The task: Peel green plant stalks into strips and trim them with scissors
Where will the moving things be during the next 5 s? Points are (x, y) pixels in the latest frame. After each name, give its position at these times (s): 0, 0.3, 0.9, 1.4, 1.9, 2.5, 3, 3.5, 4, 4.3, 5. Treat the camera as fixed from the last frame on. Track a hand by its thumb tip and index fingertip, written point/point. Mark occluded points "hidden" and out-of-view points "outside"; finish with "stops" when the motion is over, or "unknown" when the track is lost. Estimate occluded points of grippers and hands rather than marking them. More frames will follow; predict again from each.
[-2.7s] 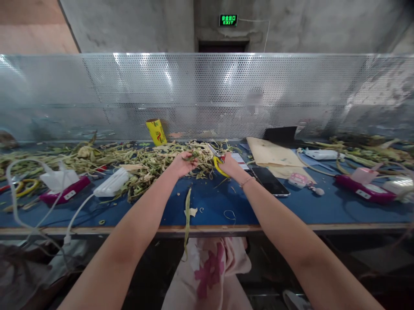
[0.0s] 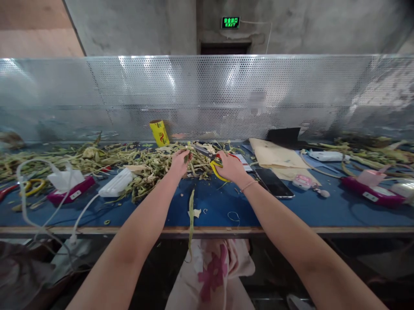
right hand: (216, 166)/(217, 156) (216, 165)/(218, 154) (218, 164)/(217, 153) (218, 164)/(217, 155) (217, 162)/(219, 155) (216, 166)/(217, 161) (216, 166)/(214, 162) stops

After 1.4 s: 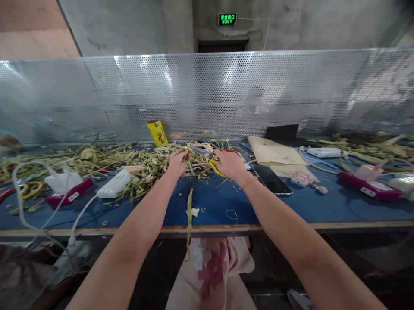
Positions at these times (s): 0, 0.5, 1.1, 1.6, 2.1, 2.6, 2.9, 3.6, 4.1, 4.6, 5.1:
right hand: (216, 163)/(215, 153) (216, 160)/(218, 154) (214, 165)/(215, 159) (214, 165)/(213, 160) (215, 165)/(214, 160) (212, 169)/(212, 162) (213, 169)/(212, 162) (213, 167)/(212, 162) (214, 166)/(215, 166) (214, 165)/(216, 167) (214, 167)/(218, 164)

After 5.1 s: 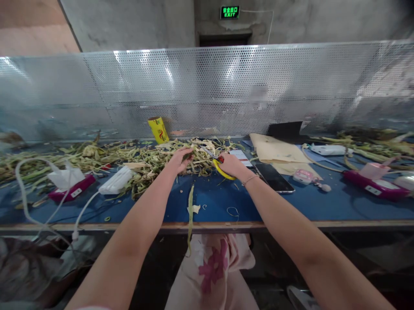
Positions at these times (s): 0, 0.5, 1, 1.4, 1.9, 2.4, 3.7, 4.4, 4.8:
scissors with yellow and red handles: (217, 164) (213, 172) (212, 172) (216, 161) (211, 163) (213, 159) (215, 163) (223, 174) (223, 174)
short green stalk piece: (190, 156) (191, 154) (191, 155) (182, 150) (185, 153) (189, 154) (170, 143) (190, 151) (194, 151)
left hand: (193, 150)/(190, 150) (194, 150)/(191, 148) (195, 151)/(195, 148) (186, 146)/(181, 145) (188, 147)/(184, 147) (194, 149)/(189, 147) (176, 145)/(172, 146) (193, 148)/(191, 148) (197, 151)/(195, 149)
right hand: (215, 164)/(219, 161) (215, 175)/(212, 166) (215, 174)/(212, 167) (215, 165)/(216, 156) (207, 167)/(206, 161) (206, 162)/(208, 162) (212, 163)/(214, 163) (239, 159)/(240, 156) (230, 153)/(228, 146)

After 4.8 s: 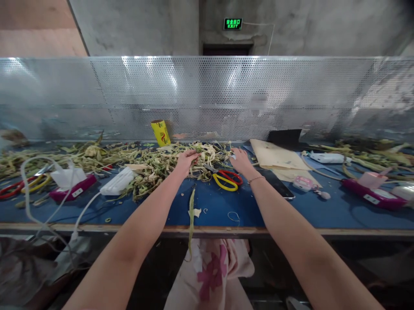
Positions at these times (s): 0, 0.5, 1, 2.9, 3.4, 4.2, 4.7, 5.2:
scissors with yellow and red handles: (224, 177) (224, 177) (219, 177) (219, 175) (219, 175) (216, 178) (216, 181) (217, 183)
short green stalk piece: (196, 154) (192, 153) (191, 155) (168, 148) (182, 156) (201, 167) (198, 166) hidden
left hand: (199, 155)/(197, 152) (196, 152)/(193, 150) (194, 152)/(191, 150) (178, 150)/(175, 151) unknown
right hand: (231, 157)/(229, 150) (223, 172)/(222, 169) (221, 181)/(222, 174) (223, 175)/(218, 172) (223, 175)/(218, 172) (216, 170)/(216, 172) (211, 170)/(207, 163) (206, 163)/(206, 161)

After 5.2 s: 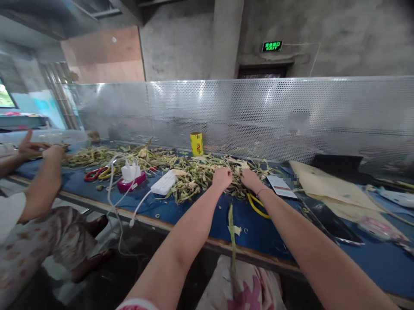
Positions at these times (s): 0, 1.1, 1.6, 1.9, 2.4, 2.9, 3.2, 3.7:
left hand: (229, 174)/(232, 175) (240, 173)/(239, 172) (239, 173)/(240, 170) (243, 173)/(244, 170) (243, 168)/(240, 168) (245, 168)/(241, 164) (240, 164)/(238, 168) (243, 167)/(240, 170)
right hand: (241, 176)/(240, 174) (241, 170)/(241, 171) (244, 175)/(239, 171) (244, 173)/(241, 172) (245, 171)/(245, 169) (246, 171)/(242, 166) (244, 170)/(241, 166) (241, 171)/(238, 166)

